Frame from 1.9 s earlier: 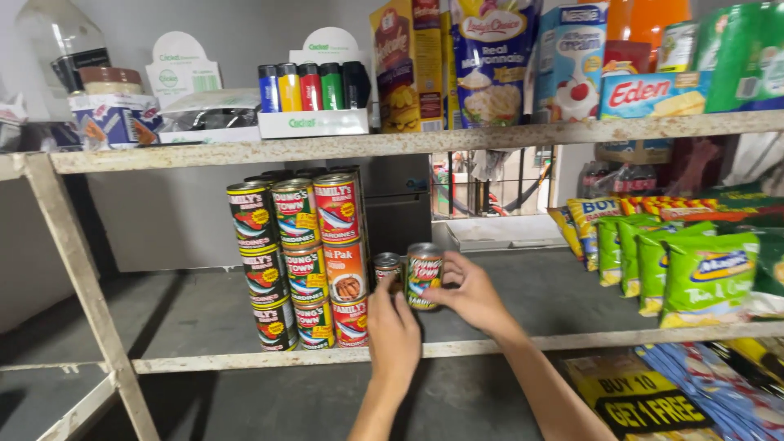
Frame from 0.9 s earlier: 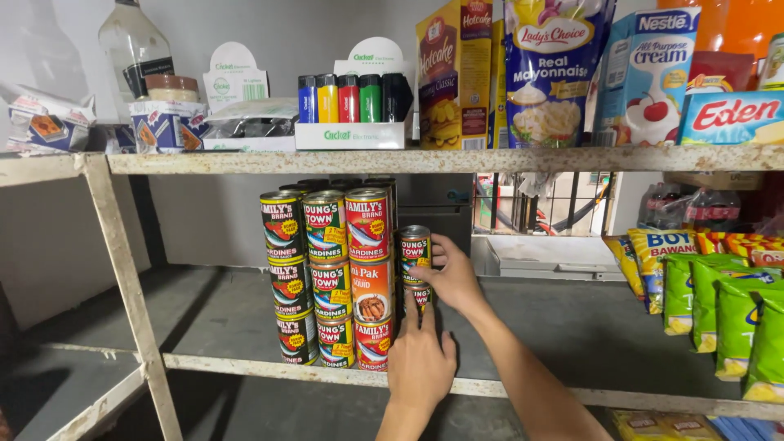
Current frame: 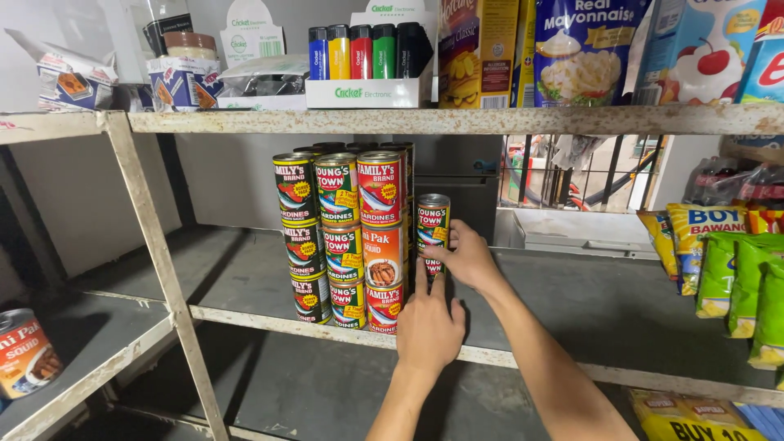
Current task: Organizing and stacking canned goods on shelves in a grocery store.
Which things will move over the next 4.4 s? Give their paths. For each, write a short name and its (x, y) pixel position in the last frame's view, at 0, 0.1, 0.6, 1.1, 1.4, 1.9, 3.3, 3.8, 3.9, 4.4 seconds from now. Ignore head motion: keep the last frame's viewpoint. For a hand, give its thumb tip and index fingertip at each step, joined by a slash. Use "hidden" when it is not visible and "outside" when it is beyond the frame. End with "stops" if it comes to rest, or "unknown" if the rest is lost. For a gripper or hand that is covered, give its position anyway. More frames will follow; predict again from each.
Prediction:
left hand: (456, 304)/(437, 275) (457, 302)/(437, 274) (456, 301)/(437, 272) (466, 348)/(463, 323) outside outside unknown
right hand: (428, 251)/(437, 227) (429, 250)/(439, 227) (437, 257)/(459, 224) (491, 348)/(493, 321) outside/(514, 417) outside unknown

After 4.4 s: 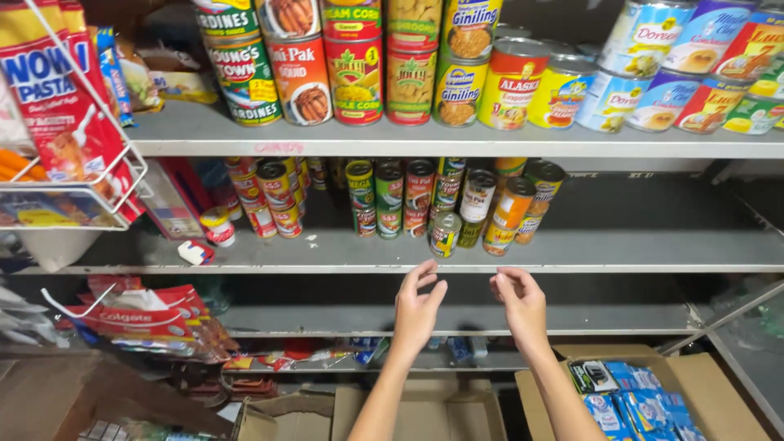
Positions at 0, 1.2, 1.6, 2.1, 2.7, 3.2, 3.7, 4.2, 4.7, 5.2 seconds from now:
green Young's Town can: (443, 234) (435, 231) (452, 259) (460, 338) outside outside outside outside outside outside
yellow-orange Wow caldereta can: (513, 203) (515, 209) (514, 252) (528, 361) outside outside outside outside outside outside
left hand: (444, 284)/(435, 262) (450, 237)/(425, 218) (453, 256)/(449, 242) (445, 314)/(469, 303) (638, 433)/(634, 392) outside outside outside outside outside
right hand: (500, 276)/(497, 270) (499, 229)/(522, 213) (502, 270)/(519, 253) (566, 360)/(518, 330) outside outside outside outside outside outside

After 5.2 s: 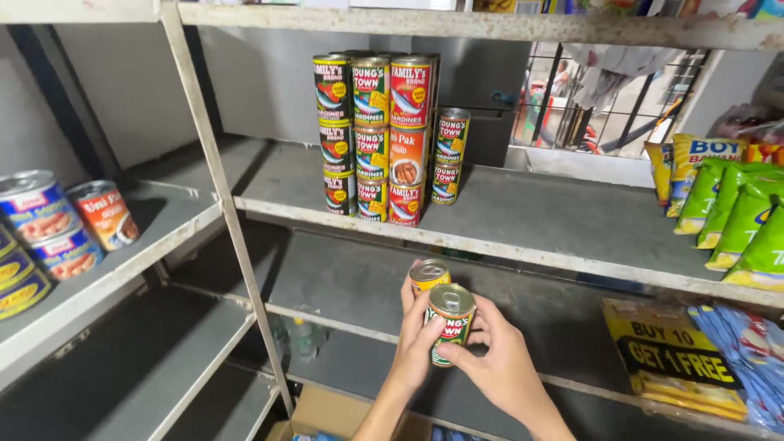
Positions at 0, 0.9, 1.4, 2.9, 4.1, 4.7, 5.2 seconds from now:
green Young's Town can: (450, 325) (468, 93) (455, 72) (448, 73) (448, 73) (448, 73) hidden
yellow-orange Wow caldereta can: (428, 284) (416, 239) (421, 238) (447, 185) (437, 172) (448, 177) (448, 177)
left hand: (438, 317)/(446, 284) (419, 249)/(440, 237) (431, 250)/(441, 232) (460, 204)/(461, 199) (467, 211)/(442, 177) (429, 323)/(428, 301) outside
right hand: (442, 346)/(458, 298) (472, 111)/(493, 80) (458, 80)/(468, 80) (465, 196)/(455, 171) (441, 180)/(450, 164) (462, 313)/(465, 293) outside

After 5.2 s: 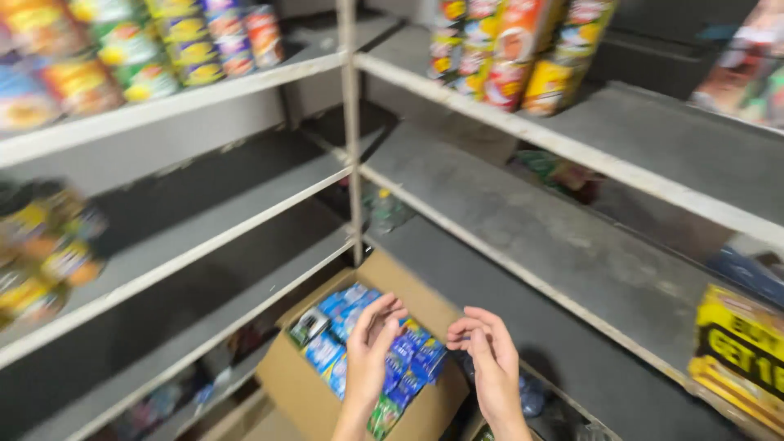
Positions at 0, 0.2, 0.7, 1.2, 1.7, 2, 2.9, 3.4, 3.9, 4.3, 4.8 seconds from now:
left hand: (394, 325)/(391, 302) (343, 371)/(339, 343) outside outside outside outside outside outside outside outside outside
right hand: (474, 334)/(464, 314) (427, 370)/(417, 348) outside outside outside outside outside outside outside outside outside

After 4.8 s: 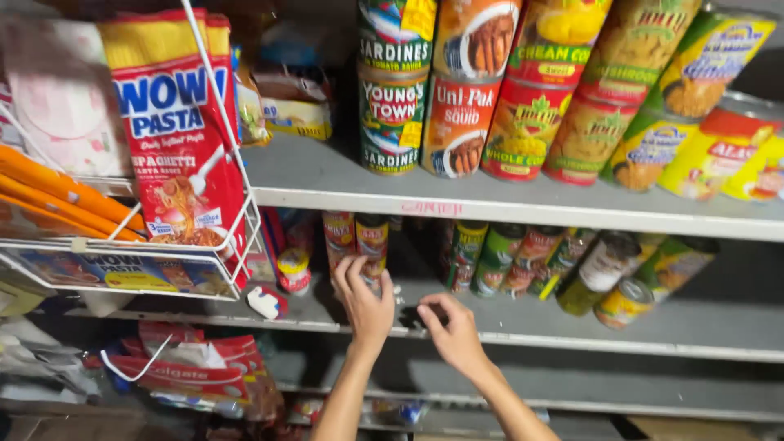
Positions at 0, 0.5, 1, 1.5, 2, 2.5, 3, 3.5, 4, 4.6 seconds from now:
stack of three red Family's sardine cans: (339, 243) (339, 243) (347, 217) (346, 209) (371, 233) (409, 253) (479, 260) (538, 259) stops
stack of two yellow-red 555 sardine cans: (371, 245) (371, 245) (371, 245) (380, 232) (404, 256) (462, 275) (530, 277) (566, 275) stops
left hand: (386, 269)/(366, 253) (373, 270)/(352, 255) (369, 252)/(328, 239) (364, 243)/(322, 233) (383, 270)/(353, 255) (416, 290)/(391, 272) (477, 301)/(452, 278) (531, 304)/(504, 276) (471, 286)/(457, 264) (368, 257)/(329, 228)
right hand: (422, 306)/(424, 300) (396, 286)/(399, 275) (390, 285)/(397, 256) (377, 261)/(391, 240) (402, 280)/(412, 260) (457, 304)/(466, 277) (521, 306)/(529, 279) (554, 309)/(567, 282) (510, 322)/(527, 309) (380, 235)/(404, 210)

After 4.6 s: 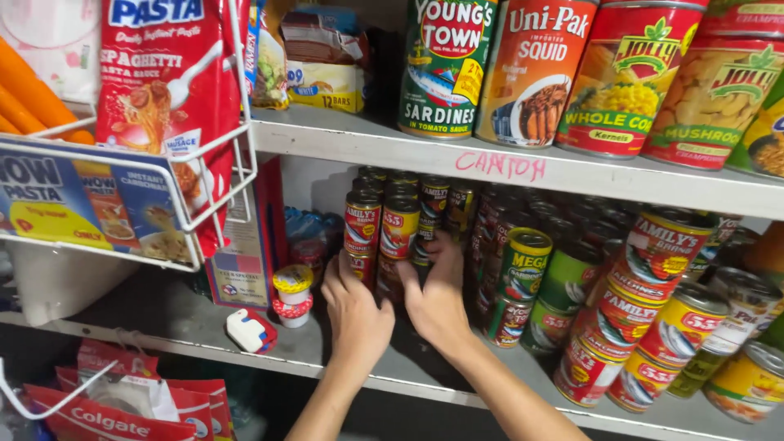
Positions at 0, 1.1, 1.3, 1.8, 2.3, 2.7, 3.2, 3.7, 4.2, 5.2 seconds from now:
stack of two red Family's sardine cans: (360, 243) (360, 215) (368, 223) (380, 240) (466, 314) (510, 329) (505, 321) stops
stack of two yellow-red 555 sardine cans: (397, 247) (397, 215) (405, 226) (420, 248) (511, 321) (560, 334) (554, 327) stops
stack of two red Family's sardine cans: hidden hidden hidden (349, 265) (349, 265) (349, 265) (349, 265) (344, 213) (355, 205) (338, 332)
stack of two yellow-red 555 sardine cans: hidden hidden hidden (397, 231) (397, 231) (397, 231) (397, 231) (396, 219) (400, 223) (412, 297)
left hand: (384, 299)/(342, 249) (382, 277)/(330, 221) (381, 279)/(349, 246) (392, 293)/(364, 259) (471, 379)/(436, 323) (512, 399)/(474, 336) (418, 325)/(410, 283) (374, 276)/(348, 220) (382, 264)/(350, 210) (374, 329)/(352, 270)
right hand: (406, 267)/(438, 238) (395, 257)/(414, 233) (400, 263)/(418, 237) (419, 291)/(434, 273) (500, 363)/(527, 353) (529, 381)/(565, 400) (415, 331)/(427, 337) (399, 258)/(426, 231) (384, 255)/(408, 237) (409, 337)/(421, 315)

